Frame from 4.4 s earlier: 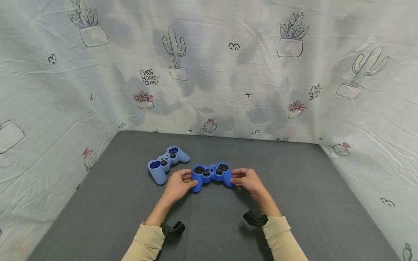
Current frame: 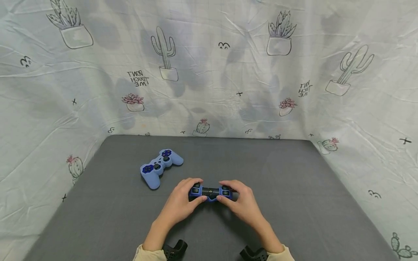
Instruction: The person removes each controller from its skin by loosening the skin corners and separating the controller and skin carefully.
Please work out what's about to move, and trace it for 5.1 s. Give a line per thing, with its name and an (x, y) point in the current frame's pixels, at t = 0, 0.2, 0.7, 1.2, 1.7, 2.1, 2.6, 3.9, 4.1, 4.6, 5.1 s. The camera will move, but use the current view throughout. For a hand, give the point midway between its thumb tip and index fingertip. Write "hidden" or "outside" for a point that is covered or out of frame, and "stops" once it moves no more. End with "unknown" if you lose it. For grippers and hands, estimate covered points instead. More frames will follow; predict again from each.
right hand: (215, 192) (215, 193) (216, 195) (216, 195) (216, 193) (216, 191) (222, 183) (228, 181) stops

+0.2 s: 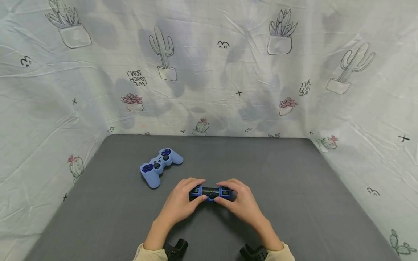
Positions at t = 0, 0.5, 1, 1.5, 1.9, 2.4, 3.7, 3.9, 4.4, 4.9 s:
right hand: (213, 194) (215, 196) (215, 196) (215, 194) (215, 192) (221, 184) (227, 181) stops

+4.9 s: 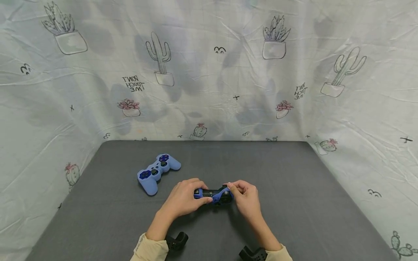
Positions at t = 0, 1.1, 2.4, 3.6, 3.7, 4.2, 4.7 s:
left hand: (208, 198) (208, 194) (207, 190) stops
right hand: (225, 187) (227, 188) (236, 186) (242, 189) (240, 190) (230, 191) (225, 187)

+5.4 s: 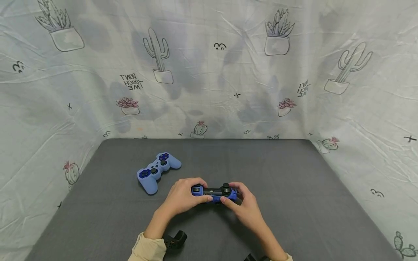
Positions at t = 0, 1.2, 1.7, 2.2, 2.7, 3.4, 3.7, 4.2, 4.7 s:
left hand: (208, 194) (210, 194) (210, 195) (210, 195) (210, 192) (205, 187) (202, 187) (210, 195) (211, 199)

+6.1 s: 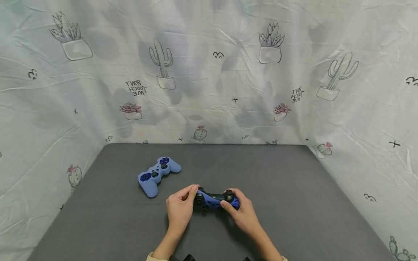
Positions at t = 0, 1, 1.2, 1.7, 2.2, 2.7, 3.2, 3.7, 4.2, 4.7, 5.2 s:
right hand: (221, 199) (221, 196) (222, 196) (222, 195) (225, 193) stops

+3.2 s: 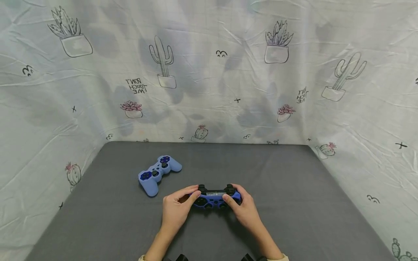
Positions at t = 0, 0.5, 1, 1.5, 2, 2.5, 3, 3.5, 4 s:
black game controller in royal blue skin: (215, 199) (215, 197) (215, 197) (216, 197) (216, 197) (215, 195) (216, 193) (214, 187) (214, 181)
left hand: (196, 193) (197, 191) (196, 191) (197, 191) (197, 191) (196, 189) (196, 187) (195, 179) (194, 174)
right hand: (224, 192) (224, 191) (224, 190) (225, 191) (225, 191) (224, 190) (225, 188) (225, 181) (227, 177)

